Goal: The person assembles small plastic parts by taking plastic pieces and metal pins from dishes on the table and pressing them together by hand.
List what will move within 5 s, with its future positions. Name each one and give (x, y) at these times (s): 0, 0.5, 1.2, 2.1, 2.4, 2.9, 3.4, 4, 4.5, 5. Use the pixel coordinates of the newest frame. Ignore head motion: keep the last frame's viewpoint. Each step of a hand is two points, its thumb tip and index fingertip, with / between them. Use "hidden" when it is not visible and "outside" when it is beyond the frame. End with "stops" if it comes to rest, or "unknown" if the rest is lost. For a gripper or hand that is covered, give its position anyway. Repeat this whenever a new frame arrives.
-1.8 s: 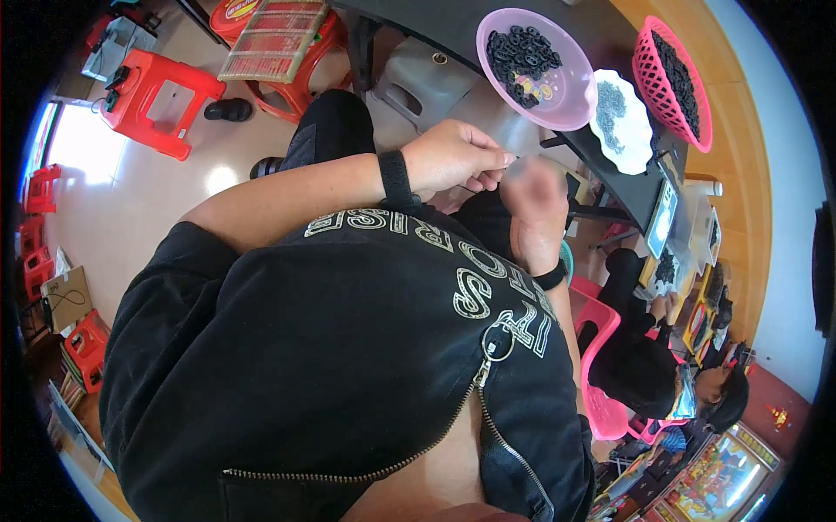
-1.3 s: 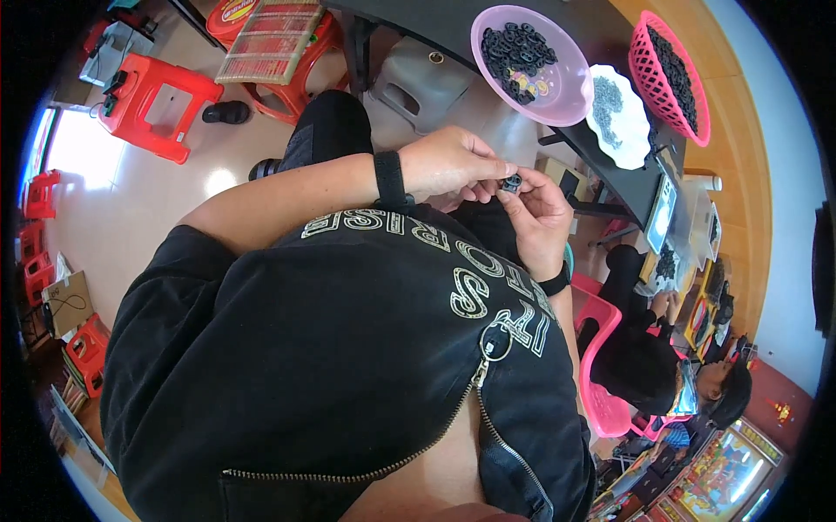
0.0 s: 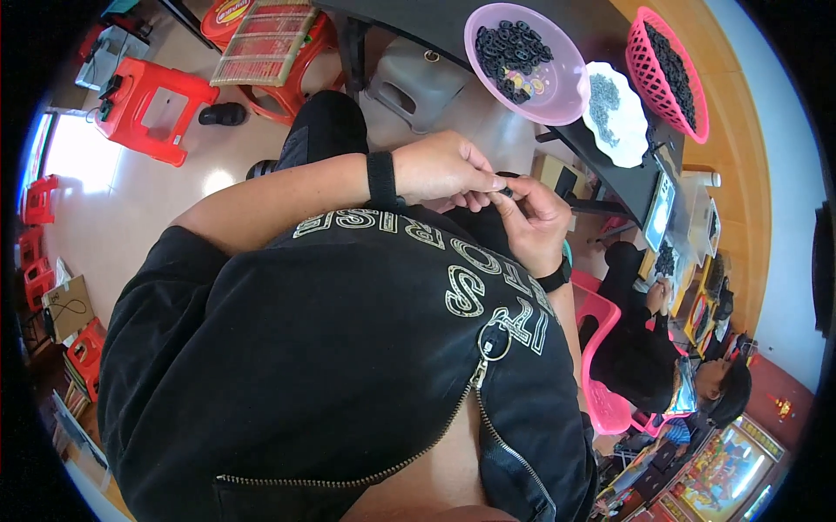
black plastic oval piece: hidden hidden hidden (540, 90) (545, 93) (522, 115) (506, 153) (495, 161) (504, 144) (516, 142)
left hand: (501, 182)/(492, 197) (469, 122)/(478, 132) (454, 128)/(470, 126) (460, 125)/(475, 126) (481, 128)/(497, 135) (503, 125)/(516, 125) (504, 146)/(503, 153) (492, 153)/(505, 156) (500, 145)/(509, 144) (512, 142)/(516, 140)
right hand: (492, 195)/(502, 185) (513, 199)/(517, 185) (565, 116)/(563, 103) (542, 95)/(549, 95) (550, 98)/(555, 99) (537, 118)/(537, 119) (579, 138)/(576, 137) (618, 139)/(616, 139) (623, 136)/(624, 134) (540, 157)/(541, 148)

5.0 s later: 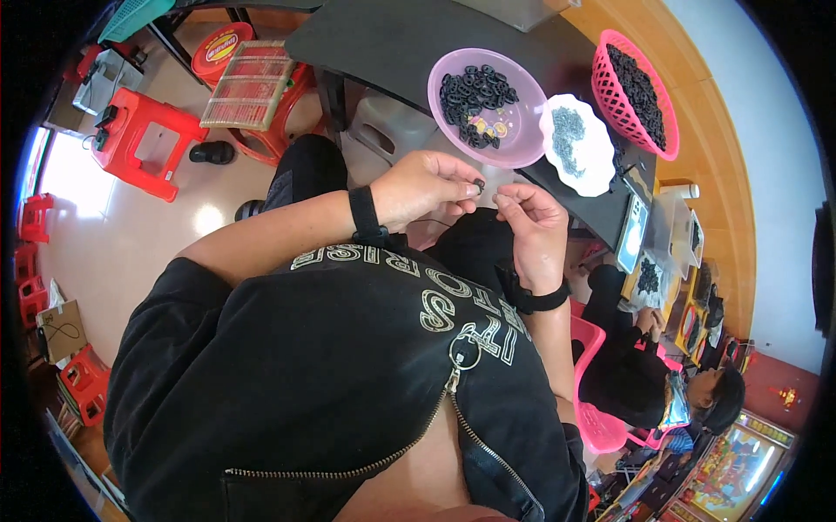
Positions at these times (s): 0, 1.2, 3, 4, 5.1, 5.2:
black plastic oval piece: (478, 185) (475, 192) (488, 211) (494, 218) (496, 220) (502, 221)
small metal pin: (495, 196) (479, 195) (488, 211) (494, 214) hidden hidden
left hand: (473, 186)/(479, 182) (470, 196)/(475, 196) (481, 204)/(479, 212) (451, 117)/(464, 108) (464, 84)/(461, 74) (473, 96)/(475, 95)
right hand: (501, 198)/(502, 188) (485, 194)/(482, 198) (499, 217)/(491, 216) (506, 215)/(499, 215) (511, 218)/(502, 221) (515, 218)/(505, 220)

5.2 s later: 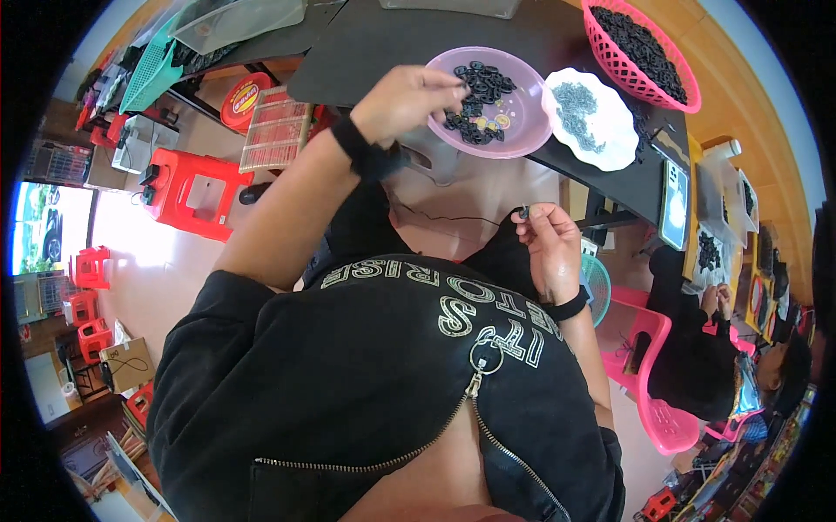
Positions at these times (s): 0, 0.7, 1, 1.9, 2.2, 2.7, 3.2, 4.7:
black plastic oval piece: (524, 213) (503, 212) (506, 213) (495, 213) (496, 213) (495, 213) (494, 212) (495, 220)
black plastic oval ring: (465, 89) (485, 207) (484, 203) (491, 198) (493, 198) (496, 201) (494, 205) (497, 217)
left hand: (460, 94)/(467, 94) (486, 206)/(501, 208) (478, 194)/(492, 193) (484, 196)/(495, 190) (485, 198)/(496, 191) (487, 201)/(497, 194) (484, 204)/(496, 193) (484, 214)/(487, 224)
right hand: (537, 207)/(527, 212) (515, 205)/(507, 206) (520, 205)/(512, 208) (508, 207)/(501, 209) (508, 208)/(502, 210) (507, 207)/(502, 211) (495, 220)/(495, 202) (488, 231)/(498, 210)

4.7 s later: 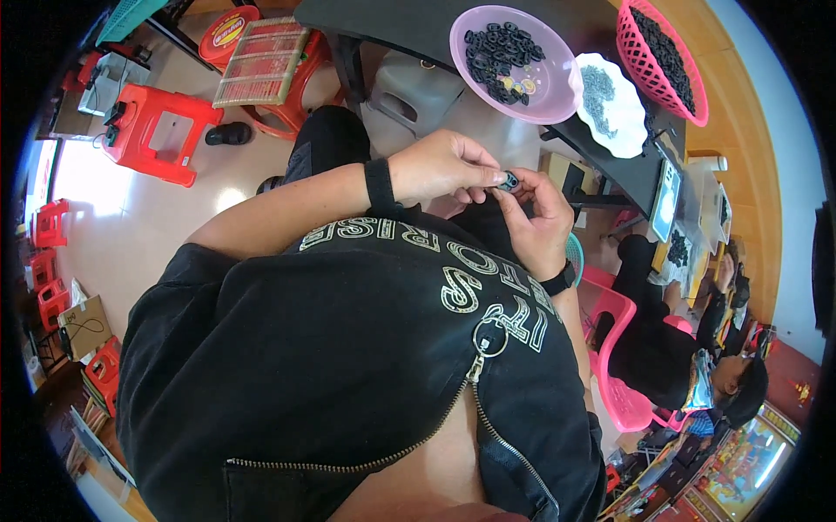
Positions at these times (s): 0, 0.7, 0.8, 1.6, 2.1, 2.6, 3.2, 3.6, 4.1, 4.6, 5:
black plastic oval piece: hidden hidden hidden hidden hidden hidden (521, 72) (489, 110) (492, 150) stops
left hand: (501, 175)/(498, 186) (504, 175)/(498, 191) (503, 176)/(497, 192) (495, 164)/(497, 174) (470, 147)/(485, 147) (471, 153)/(488, 157) (458, 142)/(475, 146) (474, 115)/(482, 134) (482, 141)/(489, 149) stops
right hand: (498, 193)/(513, 174) (498, 191)/(508, 176) (497, 193)/(507, 178) (493, 198)/(505, 186) (678, 126)/(680, 115) (556, 110)/(557, 100) (526, 78)/(530, 72) (502, 117)/(507, 109) (629, 135)/(629, 137) (617, 127)/(619, 129) (617, 125)/(618, 127)

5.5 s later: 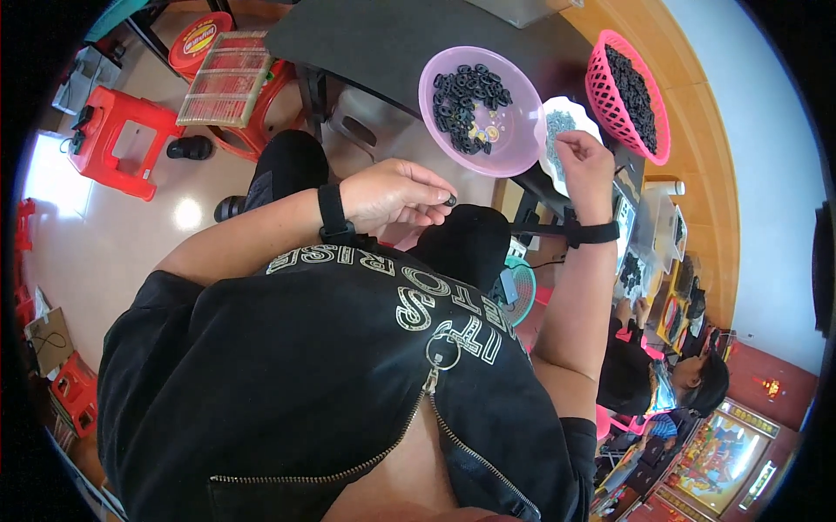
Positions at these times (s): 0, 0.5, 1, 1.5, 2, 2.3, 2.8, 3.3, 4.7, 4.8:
black plastic oval piece: (451, 201) (440, 195) (437, 197) (433, 196) (432, 195) (431, 193) (428, 178) (420, 175) (403, 192) (401, 191)
left hand: (441, 191)/(452, 195) (431, 185)/(443, 190) (429, 187)/(441, 192) (426, 184)/(437, 192) (423, 183)/(436, 189) (422, 183)/(434, 188) (420, 168)/(432, 175) (411, 165)/(424, 169) (422, 166)/(436, 177) (420, 164)/(435, 172)
right hand: (562, 143)/(560, 136) (535, 123)/(529, 114) (592, 150)/(590, 155) (587, 150)/(582, 143) (587, 150)/(590, 151) (584, 147)/(585, 150) (562, 120)/(559, 116) (511, 120)/(504, 115) (507, 125)/(502, 118) (505, 126)/(501, 119)

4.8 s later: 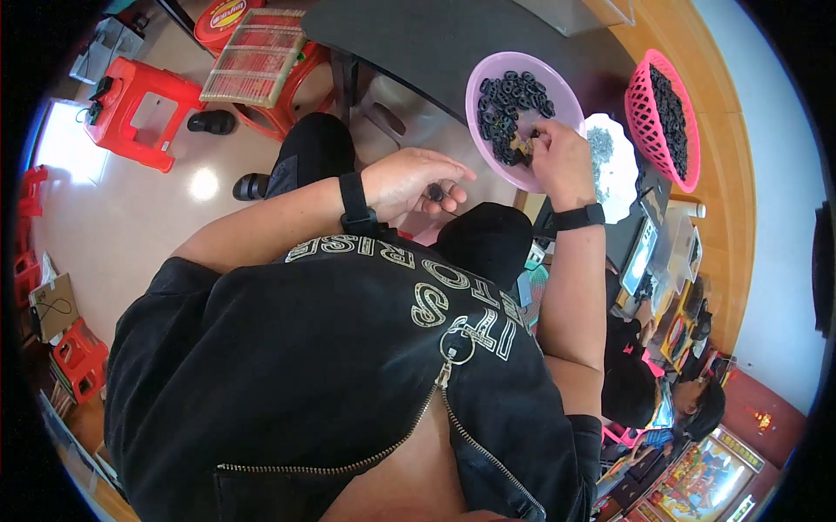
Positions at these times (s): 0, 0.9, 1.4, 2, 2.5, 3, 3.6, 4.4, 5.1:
black plastic oval piece: (435, 193) (462, 205) (478, 212) (487, 225) (486, 228) (483, 210) (472, 193) (490, 211) (507, 227)
black plastic oval ring: (534, 134) (554, 141) (554, 141) (554, 141) (554, 141) (554, 141) (546, 134) (521, 222) (521, 219)
small metal pin: hidden hidden (495, 219) (490, 224) (487, 217) (484, 210) (473, 193) (491, 210) (510, 226)
left hand: (457, 168)/(470, 178) (477, 214)/(482, 218) (475, 208)/(482, 202) (485, 225)/(490, 218) (484, 226)/(489, 220) (480, 209)/(485, 205) (465, 189)/(472, 194) (483, 205)/(489, 208) (503, 223)/(504, 225)
right hand: (544, 137)/(541, 128) (482, 221)/(483, 214) (500, 223)/(505, 211) (499, 229)/(496, 225) (493, 222)/(492, 231) (515, 202)/(514, 201) (547, 137)/(554, 132) (534, 221)/(527, 214) (532, 227)/(529, 216)

